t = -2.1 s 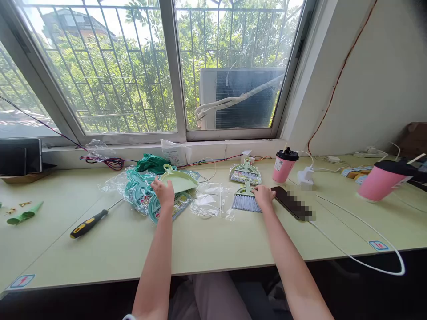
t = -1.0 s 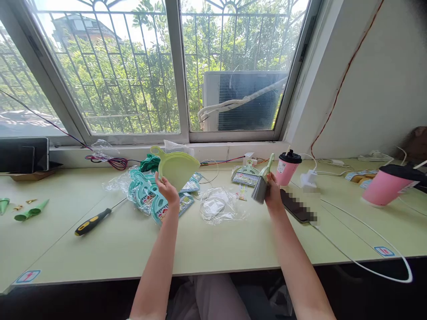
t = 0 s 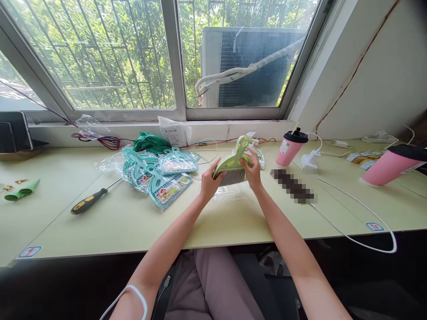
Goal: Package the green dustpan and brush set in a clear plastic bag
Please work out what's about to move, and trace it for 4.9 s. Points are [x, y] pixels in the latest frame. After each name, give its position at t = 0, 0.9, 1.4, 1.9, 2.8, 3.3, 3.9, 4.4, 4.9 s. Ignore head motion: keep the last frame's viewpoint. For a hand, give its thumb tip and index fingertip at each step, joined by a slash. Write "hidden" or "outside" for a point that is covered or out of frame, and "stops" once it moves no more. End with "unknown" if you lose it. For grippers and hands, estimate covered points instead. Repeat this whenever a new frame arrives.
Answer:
green dustpan: [230, 166] [231, 169] [231, 170] [226, 166] [208, 159] [207, 160] [207, 161] [206, 161] [212, 159]
green hand brush with grey bristles: [232, 168] [232, 171] [231, 171] [226, 168] [210, 162] [208, 163] [208, 164] [208, 162] [213, 161]
colorful printed label card: [251, 176] [251, 176] [251, 176] [251, 176] [251, 176] [251, 176] [256, 182] [252, 174] [229, 168]
left hand: [225, 171]/[219, 158] [223, 166]/[217, 175] [223, 166]/[215, 175] [215, 163]/[213, 167] [201, 162]/[198, 161] [200, 161]/[196, 161] [201, 161]/[196, 163] [199, 162]/[195, 161] [205, 162]/[200, 162]
right hand: [240, 159]/[242, 153] [237, 160]/[236, 160] [239, 159]/[237, 159] [243, 156]/[236, 156] [247, 177]/[253, 170] [248, 174]/[255, 169] [243, 181]/[248, 177] [250, 174]/[252, 169] [225, 168]/[228, 175]

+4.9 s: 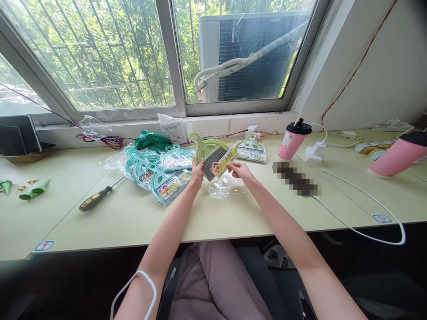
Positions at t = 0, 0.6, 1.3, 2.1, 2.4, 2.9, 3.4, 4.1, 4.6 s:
green dustpan: [212, 155] [217, 155] [218, 154] [227, 152] [245, 145] [242, 148] [235, 153] [224, 165] [220, 170]
green hand brush with grey bristles: [213, 156] [217, 157] [218, 155] [228, 153] [245, 145] [242, 148] [235, 153] [224, 165] [221, 170]
colorful printed label card: [224, 162] [225, 166] [224, 163] [232, 159] [248, 153] [246, 154] [238, 158] [231, 168] [228, 172]
clear plastic bag: [225, 186] [225, 186] [225, 186] [225, 186] [225, 186] [235, 178] [231, 178] [194, 161] [184, 158]
left hand: [205, 157]/[201, 158] [220, 166]/[208, 155] [217, 165]/[207, 154] [211, 158]/[209, 156] [213, 174]/[203, 183] [217, 169]/[215, 178] [215, 173]/[217, 168] [191, 159]/[192, 151] [187, 165]/[192, 160]
right hand: [225, 163]/[229, 170] [224, 164]/[229, 173] [228, 161]/[229, 160] [233, 160]/[235, 157] [248, 155]/[251, 153] [247, 158]/[249, 155] [241, 160]/[243, 157] [234, 168]/[234, 164] [230, 171]/[230, 168]

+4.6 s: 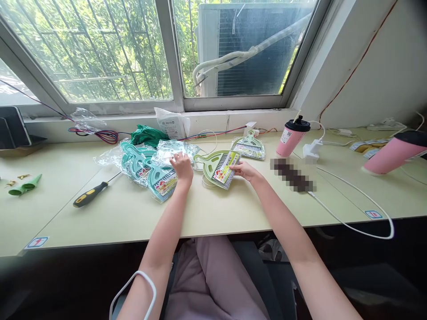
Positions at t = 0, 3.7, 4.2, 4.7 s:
green dustpan: [218, 166] [187, 188] [187, 188] [215, 149]
green hand brush with grey bristles: [219, 166] [190, 188] [189, 188] [216, 150]
colorful printed label card: [226, 168] [203, 189] [202, 190] [221, 158]
clear plastic bag: [181, 153] [191, 169] [203, 151] [214, 133]
left hand: [185, 161]/[189, 156] [204, 159]/[215, 155] unknown
right hand: [228, 168]/[228, 164] [205, 186]/[201, 181] [206, 185]/[202, 181] [226, 159]/[225, 156]

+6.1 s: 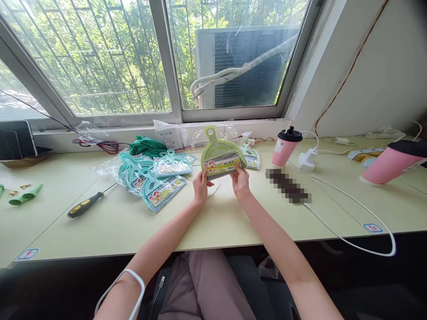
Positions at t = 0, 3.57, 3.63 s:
green dustpan: [221, 156] [201, 174] [210, 166]
green hand brush with grey bristles: [221, 157] [201, 175] [210, 167]
colorful printed label card: [222, 165] [205, 183] [212, 175]
clear plastic bag: [218, 147] [202, 170] [209, 164]
right hand: [236, 161]/[236, 161] [217, 170]/[217, 170] [224, 166]/[225, 165]

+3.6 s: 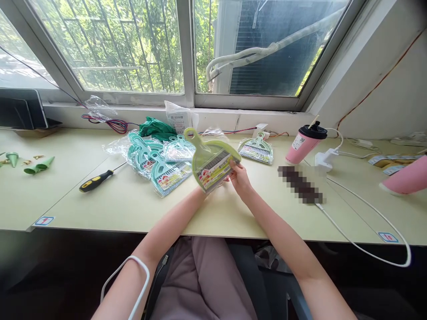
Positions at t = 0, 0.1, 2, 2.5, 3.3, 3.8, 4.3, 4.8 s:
green dustpan: [212, 163] [222, 155] [188, 194] [189, 193] [231, 154] stops
green hand brush with grey bristles: [213, 164] [223, 156] [191, 194] [191, 193] [231, 155] stops
colorful printed label card: [216, 172] [224, 165] [201, 200] [201, 199] [232, 162] stops
clear plastic bag: [213, 158] [222, 153] [191, 200] [192, 198] [230, 158] [230, 159] stops
right hand: [230, 160]/[229, 160] [238, 157]/[238, 156] [208, 178]/[208, 175] [211, 176]/[208, 173] [246, 156]/[247, 156] [246, 155]/[245, 159] [239, 159]/[242, 156] [240, 159]/[242, 158]

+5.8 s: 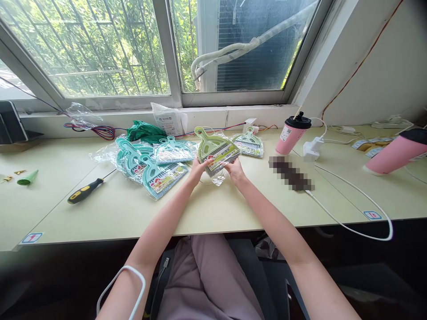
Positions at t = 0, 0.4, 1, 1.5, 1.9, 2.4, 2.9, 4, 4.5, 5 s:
green dustpan: [216, 152] [216, 152] [202, 147] [203, 152] [209, 153] [215, 154] [214, 158] [213, 148] [216, 149] [213, 153]
green hand brush with grey bristles: [217, 153] [217, 153] [203, 148] [203, 152] [210, 153] [215, 154] [215, 158] [213, 148] [216, 149] [213, 153]
colorful printed label card: [221, 158] [221, 158] [207, 151] [206, 156] [213, 158] [218, 160] [217, 165] [213, 156] [216, 156] [214, 160]
clear plastic bag: [218, 159] [217, 159] [204, 153] [204, 157] [211, 158] [215, 159] [215, 160] [213, 150] [216, 151] [213, 155]
left hand: [214, 160]/[209, 153] [215, 162]/[210, 154] [199, 158]/[194, 152] [195, 163]/[192, 157] [201, 164]/[199, 159] [210, 166]/[207, 160] [209, 169]/[207, 161] [203, 154]/[202, 156] [200, 150]/[205, 156] [209, 160]/[207, 159]
right hand: [219, 162]/[227, 152] [219, 163]/[227, 153] [235, 154]/[233, 148] [227, 153]/[226, 154] [228, 152]/[230, 152] [235, 149]/[234, 150] [230, 157]/[229, 152] [225, 154]/[224, 154] [231, 151]/[229, 151] [230, 152]/[227, 153]

